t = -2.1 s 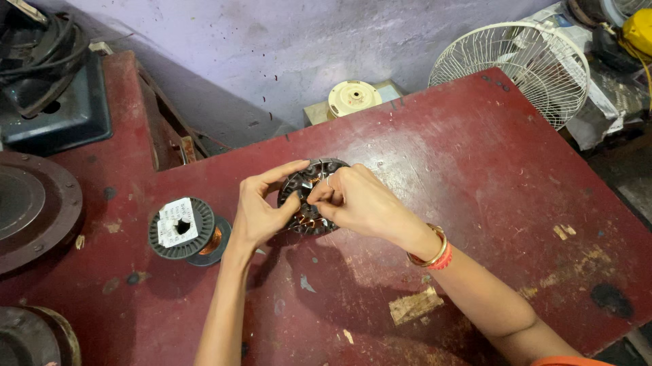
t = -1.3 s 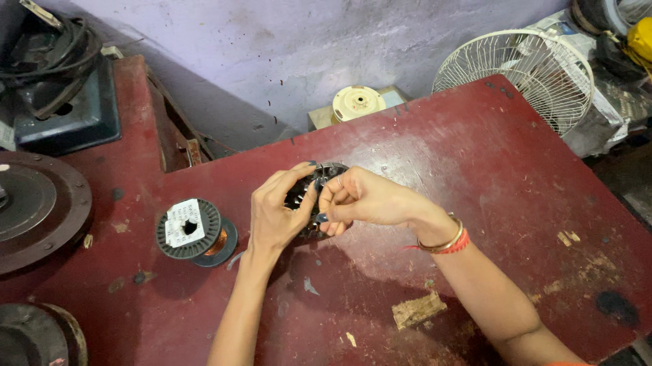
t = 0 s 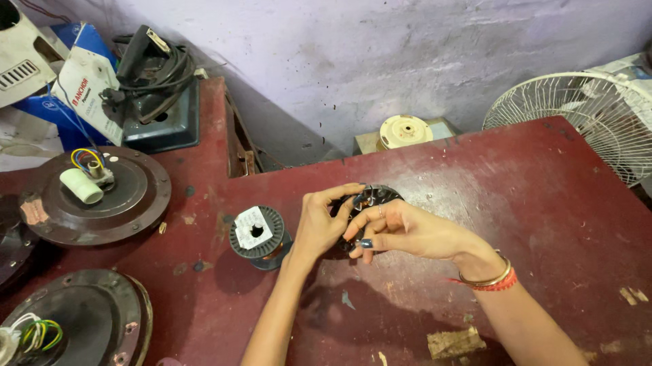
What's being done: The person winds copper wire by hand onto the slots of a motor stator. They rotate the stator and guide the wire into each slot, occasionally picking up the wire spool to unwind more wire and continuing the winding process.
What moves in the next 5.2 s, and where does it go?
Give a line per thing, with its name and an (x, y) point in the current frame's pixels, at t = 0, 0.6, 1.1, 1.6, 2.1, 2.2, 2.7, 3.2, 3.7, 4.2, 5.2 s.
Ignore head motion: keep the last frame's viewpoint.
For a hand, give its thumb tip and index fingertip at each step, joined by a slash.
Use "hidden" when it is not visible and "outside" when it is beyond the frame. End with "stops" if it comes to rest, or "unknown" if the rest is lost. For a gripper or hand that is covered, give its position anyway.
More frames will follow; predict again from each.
left hand: (350, 199)/(359, 186) (354, 198)/(362, 186) (351, 197)/(359, 184) (348, 200)/(353, 186) (351, 203)/(356, 188) (351, 203)/(356, 188) (352, 204)/(359, 189) (352, 203)/(350, 184) (352, 204)/(353, 186) (354, 206)/(356, 173) (358, 208)/(352, 176)
right hand: (369, 246)/(350, 242) (365, 271)/(359, 268) (359, 306)/(341, 306) (381, 303)/(384, 305) (441, 265)/(405, 268) (436, 276)/(400, 281) (414, 226)/(402, 231) (416, 175)/(398, 170) (398, 178)/(386, 140) (392, 183)/(378, 148) (387, 188)/(371, 157)

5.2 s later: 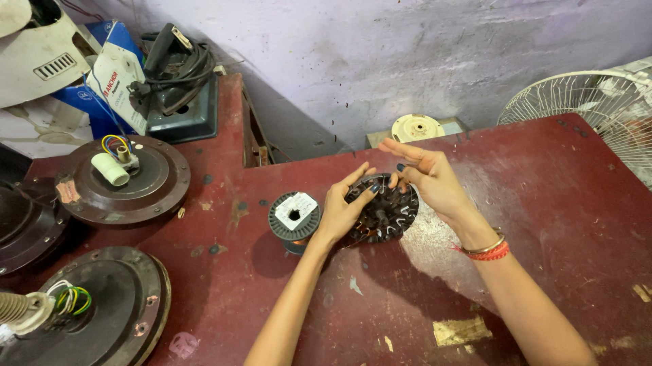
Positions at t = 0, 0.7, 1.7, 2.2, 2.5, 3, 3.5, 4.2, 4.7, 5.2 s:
left hand: (371, 192)/(366, 162) (368, 191)/(375, 189) (382, 199)/(366, 172) (367, 193)/(368, 168) (366, 191)/(368, 161) (368, 197)/(370, 171) (375, 199)/(362, 175) (374, 198)/(359, 184) stops
right hand: (401, 172)/(385, 142) (421, 196)/(395, 176) (412, 221)/(383, 206) (407, 179)/(392, 155) (396, 185)/(380, 149) (398, 190)/(377, 138) (400, 192)/(374, 143) (397, 194)/(373, 149) (376, 187)/(368, 156) (372, 189)/(368, 159)

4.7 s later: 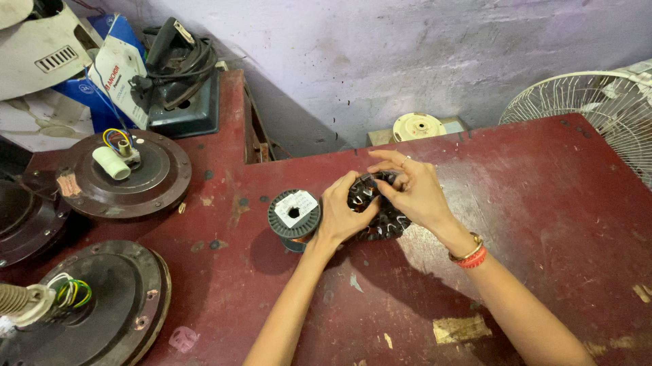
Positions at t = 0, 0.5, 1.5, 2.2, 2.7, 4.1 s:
left hand: (376, 197)/(365, 183) (376, 198)/(362, 184) (378, 196)/(368, 173) (378, 197)/(371, 180) (376, 196)/(371, 179) (368, 184)/(365, 163)
right hand: (379, 185)/(372, 153) (375, 186)/(371, 156) (368, 185)/(369, 159) (398, 178)/(392, 166) (395, 189)/(392, 182) (396, 216)/(377, 214)

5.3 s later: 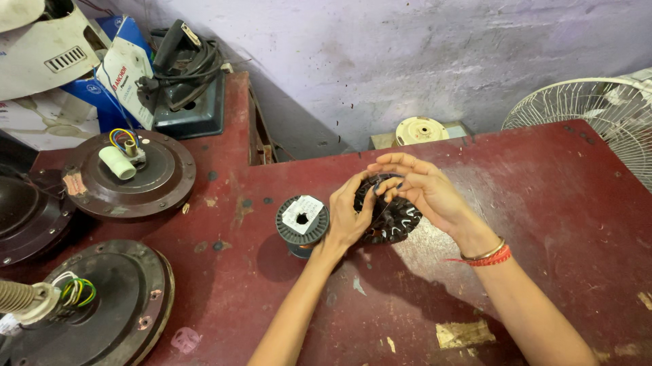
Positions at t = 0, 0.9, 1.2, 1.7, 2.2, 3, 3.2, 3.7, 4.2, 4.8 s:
left hand: (373, 187)/(370, 170) (379, 194)/(380, 187) (376, 195)/(379, 185) (369, 192)/(378, 182) (367, 188)/(375, 185) (367, 202)/(384, 192) (365, 202)/(382, 194) (364, 201)/(379, 197) (371, 189)/(378, 197) (303, 253)/(308, 195)
right hand: (402, 182)/(380, 163) (401, 171)/(398, 167) (406, 175)/(403, 169) (393, 188)/(392, 184) (389, 215)/(388, 215) (388, 225)/(379, 230) (386, 218)/(378, 220) (385, 231)/(374, 232) (354, 286)/(335, 283) (362, 273)/(347, 272)

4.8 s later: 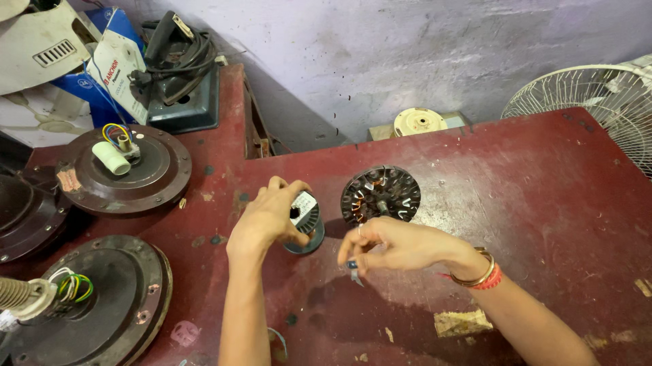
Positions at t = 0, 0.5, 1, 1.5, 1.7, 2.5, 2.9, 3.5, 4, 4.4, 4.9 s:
copper wire spool with white label: (297, 220) (280, 163) (261, 188) (220, 142) (224, 145) (240, 187) (177, 166) (236, 222) (227, 227) stops
left hand: (300, 247)/(304, 189) (263, 170)/(254, 135) (263, 188)/(258, 154) (236, 154)/(187, 123) (193, 145)/(193, 125) (229, 177)/(219, 154) (131, 163)/(151, 147) (240, 243)/(242, 194) (337, 195)/(335, 152) (378, 214)/(393, 188) (383, 213)/(384, 194)
right hand: (358, 266)/(344, 265) (360, 247)/(363, 244) (359, 231)/(359, 208) (369, 249)/(368, 251) (378, 244)/(377, 251) (389, 221)/(417, 235) (393, 214)/(418, 230) (405, 202)/(414, 212) (402, 212)/(405, 219) (403, 206)/(398, 200) (409, 193)/(406, 192)

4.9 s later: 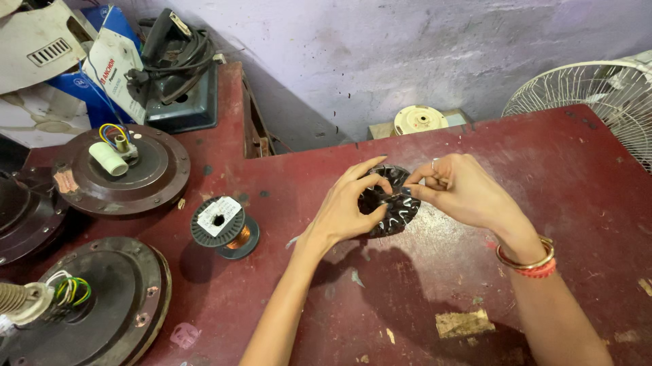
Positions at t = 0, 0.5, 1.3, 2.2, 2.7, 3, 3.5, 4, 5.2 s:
left hand: (384, 211)/(384, 191) (392, 200)/(382, 158) (366, 182)/(362, 142) (370, 183)/(369, 167) (373, 182)/(363, 173) (374, 184)/(367, 172) (373, 186)/(371, 176) (370, 184)/(373, 177) (386, 193)/(376, 162)
right hand: (410, 190)/(406, 190) (402, 216)/(387, 210) (392, 168)/(370, 141) (391, 176)/(368, 152) (391, 177)/(368, 156) (399, 175)/(379, 157) (401, 174)/(398, 166) (397, 201)/(389, 197) (419, 211)/(409, 202)

